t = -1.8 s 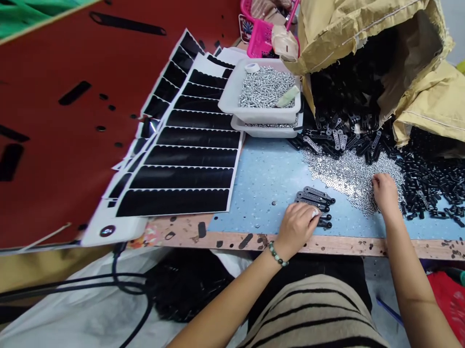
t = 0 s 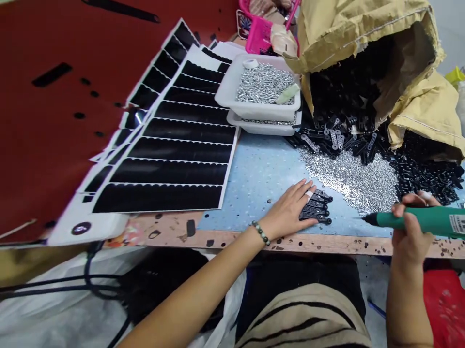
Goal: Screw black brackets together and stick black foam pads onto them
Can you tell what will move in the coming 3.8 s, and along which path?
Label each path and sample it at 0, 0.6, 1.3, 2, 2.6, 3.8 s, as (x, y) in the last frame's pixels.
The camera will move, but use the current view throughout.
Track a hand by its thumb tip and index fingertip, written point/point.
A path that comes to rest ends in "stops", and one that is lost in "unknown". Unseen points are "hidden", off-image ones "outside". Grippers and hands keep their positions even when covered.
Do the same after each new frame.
green electric screwdriver: (429, 220) (371, 172) (364, 177) (358, 178) (349, 172) (360, 198)
right hand: (410, 214)/(423, 201) (343, 170)/(348, 167) (341, 176)/(345, 171) (329, 178)/(332, 172) (320, 178)/(325, 171) (337, 199)/(336, 192)

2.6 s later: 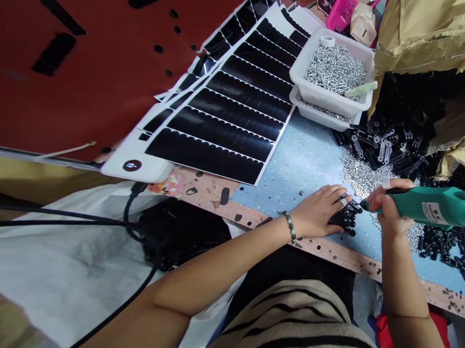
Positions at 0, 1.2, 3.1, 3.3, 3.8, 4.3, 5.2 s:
green electric screwdriver: (420, 205) (439, 245) (433, 264) hidden hidden hidden hidden
bunch of black brackets: (346, 217) (346, 218) (348, 218) (350, 218) (340, 219) (337, 220) (342, 211)
left hand: (343, 233)/(353, 200) (344, 231)/(353, 200) (346, 229)/(355, 201) (346, 230)/(355, 202) (338, 237)/(350, 200) (295, 178)/(300, 160) (318, 241)/(331, 232)
right hand: (380, 196)/(386, 190) (405, 232)/(404, 223) (391, 251)/(388, 242) unknown

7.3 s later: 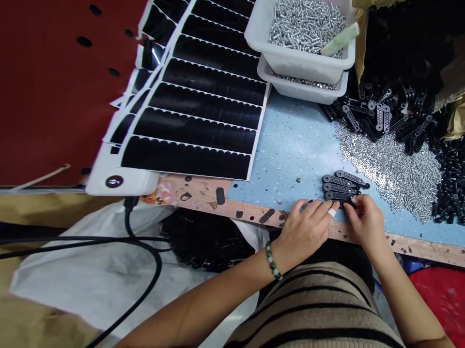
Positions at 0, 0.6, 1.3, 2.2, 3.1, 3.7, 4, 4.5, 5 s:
bunch of black brackets: (343, 189) (344, 191) (341, 200) (341, 200) (341, 200) (341, 200) (341, 195) (342, 188) (342, 188)
sheet of black foam pads: (203, 89) (203, 89) (203, 89) (203, 89) (216, 137) (222, 121) stops
strip of black foam pads: hidden hidden hidden hidden (245, 167) (263, 188) (296, 188) (329, 222) (329, 223)
left hand: (328, 224)/(342, 207) (328, 224)/(342, 207) (327, 226)/(338, 207) (188, 177)/(192, 158) (214, 216)/(226, 211) (254, 187)/(289, 181) (306, 190)/(314, 174) (317, 215)/(336, 206) (317, 215)/(336, 206)
right hand: (348, 205)/(351, 202) (358, 220)/(356, 207) (364, 225)/(368, 213) (230, 191)/(208, 179) (237, 160)/(251, 171) (282, 223)/(272, 210) (332, 192)/(332, 191) (353, 196)/(354, 204) (349, 196)/(350, 205)

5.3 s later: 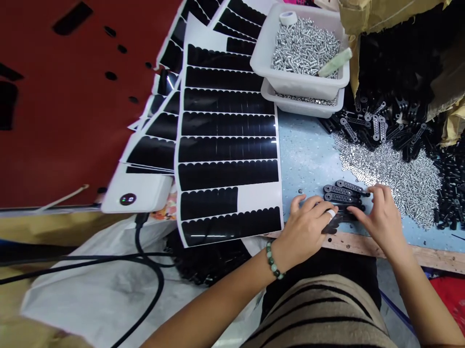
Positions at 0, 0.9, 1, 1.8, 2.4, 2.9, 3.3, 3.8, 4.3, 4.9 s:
strip of black foam pads: (332, 224) (322, 219) (322, 219) (323, 219) (328, 217) (313, 197) (322, 216) (326, 211) (309, 194) (334, 211)
left hand: (328, 222)/(339, 214) (310, 219)/(331, 204) (311, 219)/(331, 204) (314, 218)/(333, 203) (319, 216)/(336, 199) (317, 201)/(330, 187) (314, 214)/(331, 198) (321, 208)/(335, 194) (324, 197)/(336, 177) (325, 210)/(345, 192)
right hand: (348, 209)/(356, 199) (343, 192)/(343, 197) (343, 191)/(343, 196) (343, 192)/(344, 198) (345, 196)/(347, 195) (346, 195)/(345, 195) (342, 185)/(340, 189) (343, 189)/(346, 187) (360, 195)/(358, 192) (355, 183)/(354, 186)

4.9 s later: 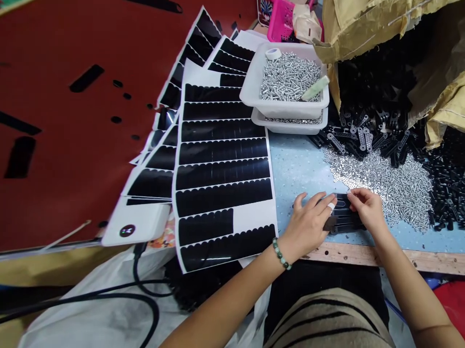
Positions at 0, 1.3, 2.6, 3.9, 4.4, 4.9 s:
bunch of black brackets: (346, 213) (345, 209) (340, 219) (332, 216) (329, 213) (327, 212)
left hand: (322, 224)/(339, 204) (342, 225)/(343, 194) (341, 235)/(324, 195) (312, 254)/(326, 229) (318, 250)/(327, 234) (324, 254)/(329, 232)
right hand: (348, 194)/(348, 197) (382, 210)/(373, 192) (359, 214)/(356, 213) (335, 241)/(333, 236) (333, 218)/(332, 220) (332, 222)/(335, 210)

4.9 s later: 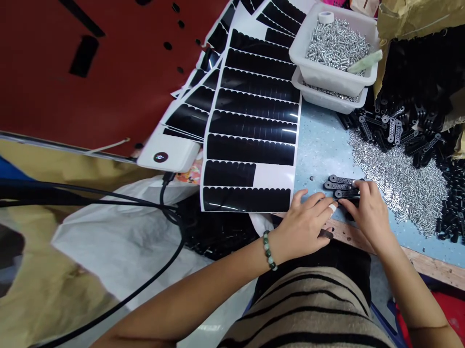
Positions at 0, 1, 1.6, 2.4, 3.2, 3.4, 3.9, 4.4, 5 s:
bunch of black brackets: (342, 190) (346, 194) (345, 197) (336, 202) (336, 202) (336, 202) (336, 202) (336, 202) (341, 195)
sheet of black foam pads: (253, 116) (253, 116) (253, 116) (253, 116) (251, 130) (255, 133) (253, 122) stops
small piece of black foam pads: hidden hidden hidden hidden hidden (245, 169) (254, 180) (286, 176) hidden
left hand: (329, 229)/(338, 211) (336, 218)/(343, 201) (334, 214)/(344, 197) (237, 209)/(235, 194) (216, 182)/(217, 166) (222, 200)/(234, 191) (235, 182)/(263, 176) (293, 187)/(311, 173) (324, 207)/(333, 196)
right hand: (344, 201)/(349, 192) (351, 191)/(350, 195) (358, 169)/(363, 164) (317, 155)/(315, 151) (240, 179)/(236, 176) (246, 167)/(244, 173) (252, 181)/(254, 169) (337, 188)/(343, 191) (341, 185)/(341, 187)

